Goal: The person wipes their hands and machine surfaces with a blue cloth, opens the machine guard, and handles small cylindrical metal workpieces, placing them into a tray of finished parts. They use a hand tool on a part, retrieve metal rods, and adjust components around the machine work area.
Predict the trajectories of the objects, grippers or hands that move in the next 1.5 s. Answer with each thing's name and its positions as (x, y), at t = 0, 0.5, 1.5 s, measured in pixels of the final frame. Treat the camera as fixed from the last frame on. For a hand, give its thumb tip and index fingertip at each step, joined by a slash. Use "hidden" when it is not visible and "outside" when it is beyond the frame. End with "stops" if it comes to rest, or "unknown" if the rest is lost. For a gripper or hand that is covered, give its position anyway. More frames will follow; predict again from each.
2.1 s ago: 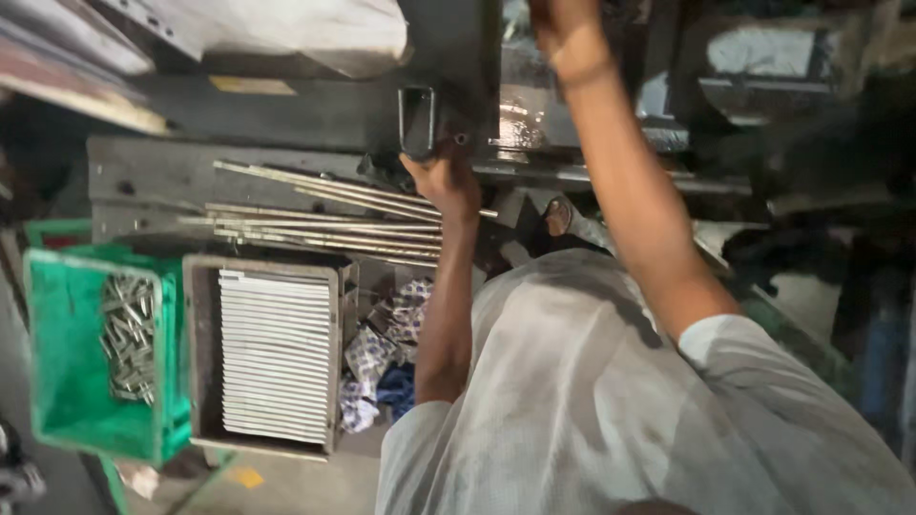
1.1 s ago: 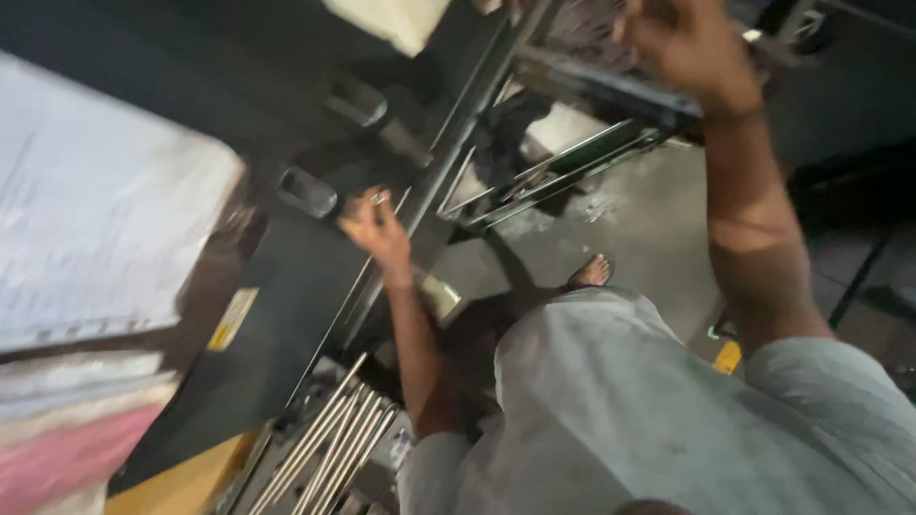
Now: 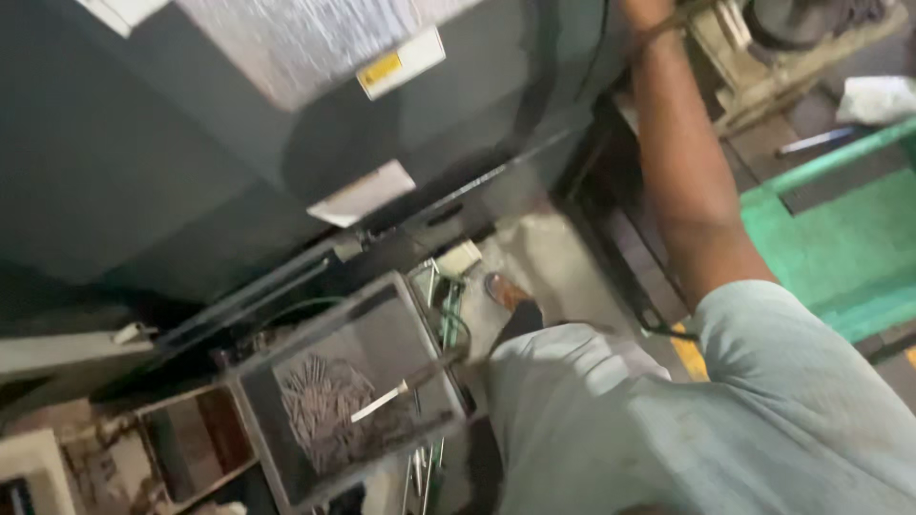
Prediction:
sliding machine guard with window and bar handle: (343, 100) (348, 75) (362, 3)

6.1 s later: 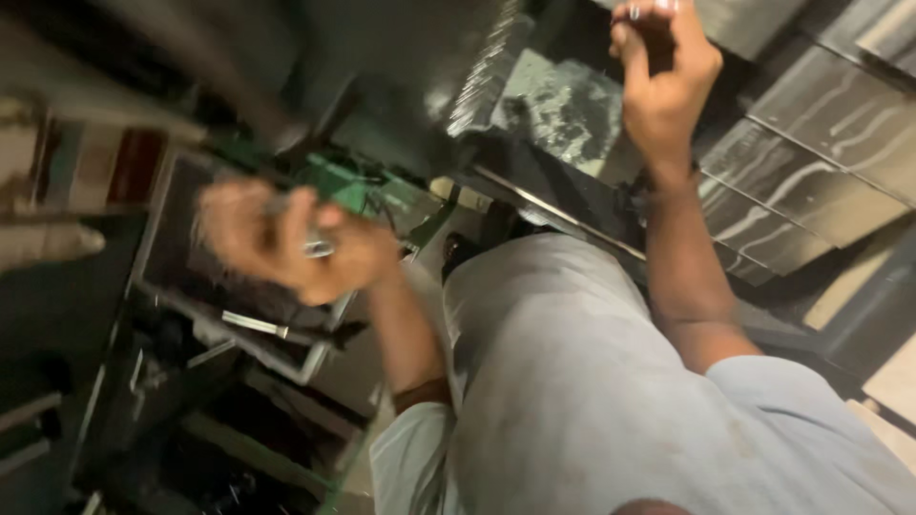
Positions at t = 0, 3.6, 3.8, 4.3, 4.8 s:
short shiny metal sleeve: (316, 248) (473, 246) (625, 308) outside hidden
slim dark machined pin: hidden hidden (645, 321) outside hidden
sliding machine guard with window and bar handle: (315, 72) outside outside (587, 164) outside
left hand: (318, 198)/(302, 166) (488, 297)/(514, 279) (664, 351)/(679, 330) outside unknown
right hand: (623, 27)/(635, 20) (890, 47)/(854, 22) (777, 249)/(766, 221) (878, 506)/outside (662, 443)/(655, 396)

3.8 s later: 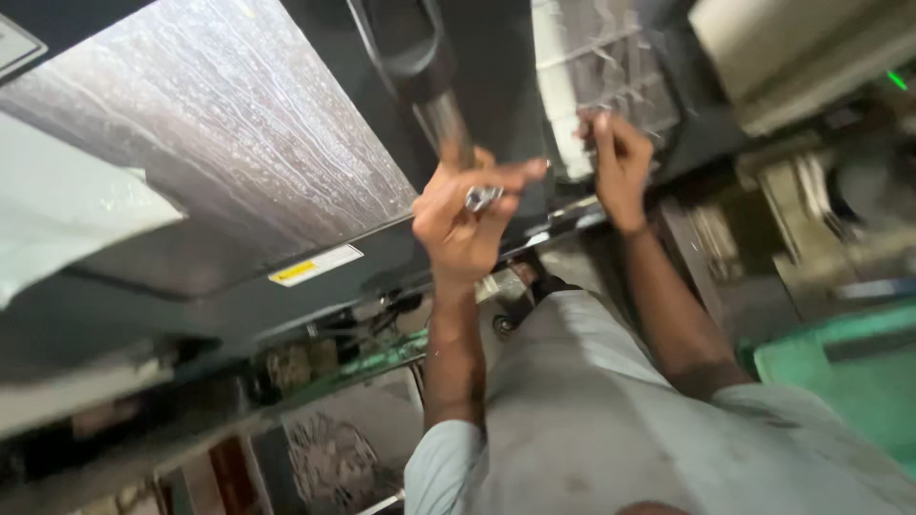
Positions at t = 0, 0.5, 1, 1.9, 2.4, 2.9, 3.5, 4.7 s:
short shiny metal sleeve: (478, 199) (718, 75) hidden hidden outside outside outside hidden
slim dark machined pin: (495, 193) (738, 68) hidden hidden outside outside outside hidden
dark-handled hand file: hidden hidden hidden (411, 493) outside outside outside outside
sliding machine guard with window and bar handle: (279, 193) (397, 165) (466, 220) stops
left hand: (521, 195)/(517, 179) (742, 75)/(743, 58) unknown
right hand: (602, 110)/(584, 107) (857, 151)/(874, 114) (689, 274)/(654, 255) (450, 482)/(423, 460) outside outside outside outside

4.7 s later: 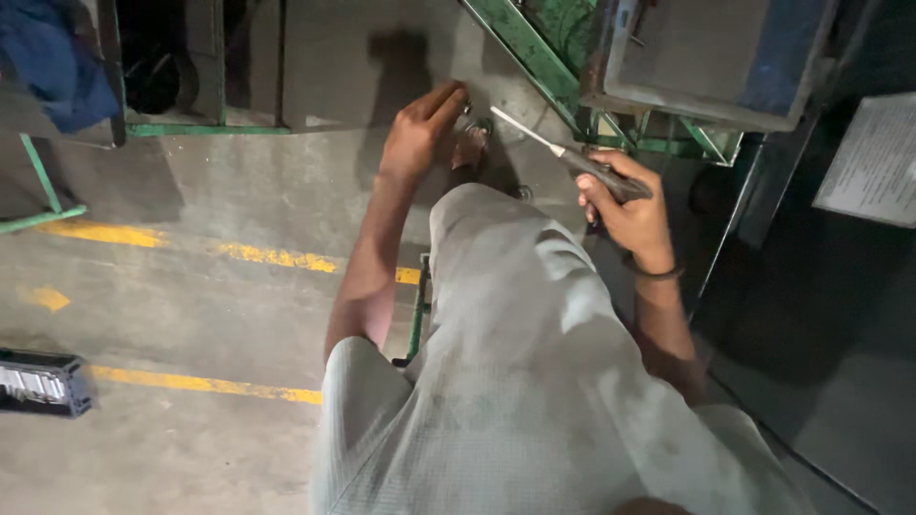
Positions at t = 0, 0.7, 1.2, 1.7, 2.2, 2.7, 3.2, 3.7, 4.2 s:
short shiny metal sleeve: hidden (488, 13) (691, 157) (634, 376) (601, 426) (629, 443) (675, 463) (648, 463) (644, 412)
slim dark machined pin: hidden (505, 6) (561, 217) (604, 380) (576, 426) (601, 446) (650, 472) (627, 470) (637, 420)
dark-handled hand file: (567, 154) (740, 92) (691, 15) stops
thin metal gauge rod: hidden hidden hidden hidden (508, 378) (523, 415) (612, 465) (598, 454) (517, 403)
left hand: (455, 124)/(463, 91) (505, 19)/(516, 2) (683, 183)/(686, 182) (618, 387)/(619, 386) (588, 432)/(585, 431) (620, 455)/(609, 449) (664, 477)/(655, 474) (634, 476)/(626, 475) (627, 422)/(623, 421)
right hand: (580, 183)/(580, 168) (695, 122)/(702, 108) (611, 227)/(620, 234) (491, 366)/(477, 374) (499, 373)/(488, 379) (517, 411)/(509, 405) (597, 464)/(600, 466) (591, 456)/(582, 444) (513, 403)/(509, 400)

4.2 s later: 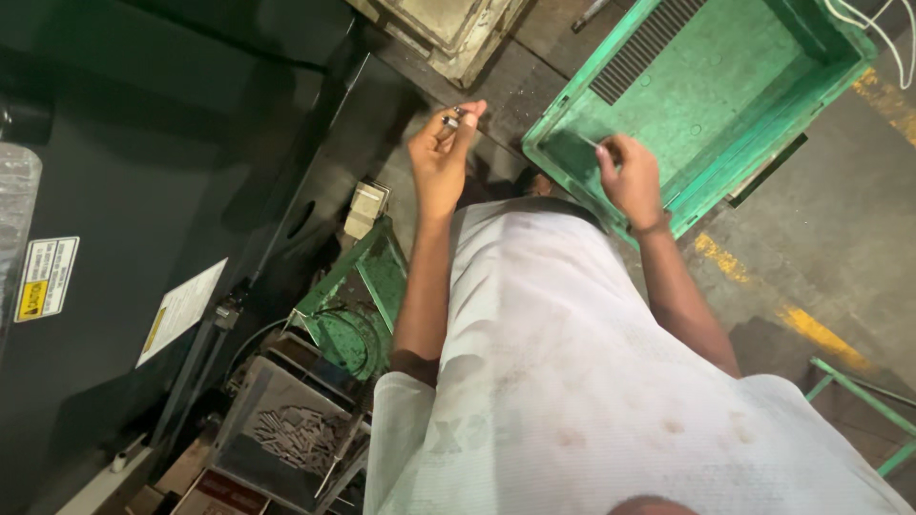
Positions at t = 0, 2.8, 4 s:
left hand: (475, 120)/(478, 109) (441, 217)/(449, 213) (446, 226)/(450, 219)
right hand: (594, 150)/(596, 152) (585, 61)/(588, 65) (572, 152)/(575, 144)

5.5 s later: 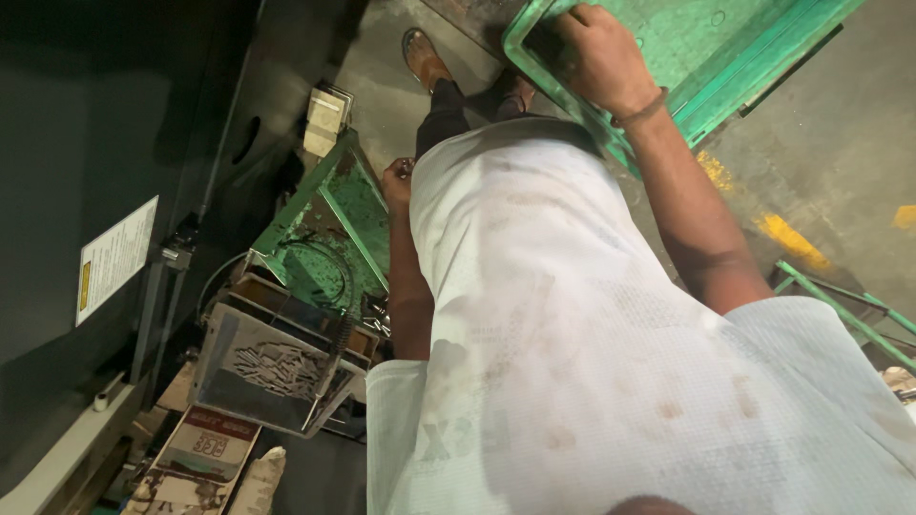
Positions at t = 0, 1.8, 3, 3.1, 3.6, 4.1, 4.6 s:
short shiny metal sleeve: hidden (451, 94) (688, 304) (702, 321) (724, 411) (747, 473) outside
small dark gauge block: (551, 40) (700, 158) hidden hidden hidden (620, 448) outside
left hand: (418, 145)/(418, 145) (480, 84)/(470, 86) (675, 309)/(687, 302) (690, 326)/(704, 318) (725, 418)/(725, 412) (757, 475)/(742, 466) outside
right hand: (565, 55)/(553, 24) (685, 125)/(701, 119) (632, 450)/(631, 452) (629, 452)/(627, 457) (635, 447)/(630, 448) (628, 456)/(621, 458) outside

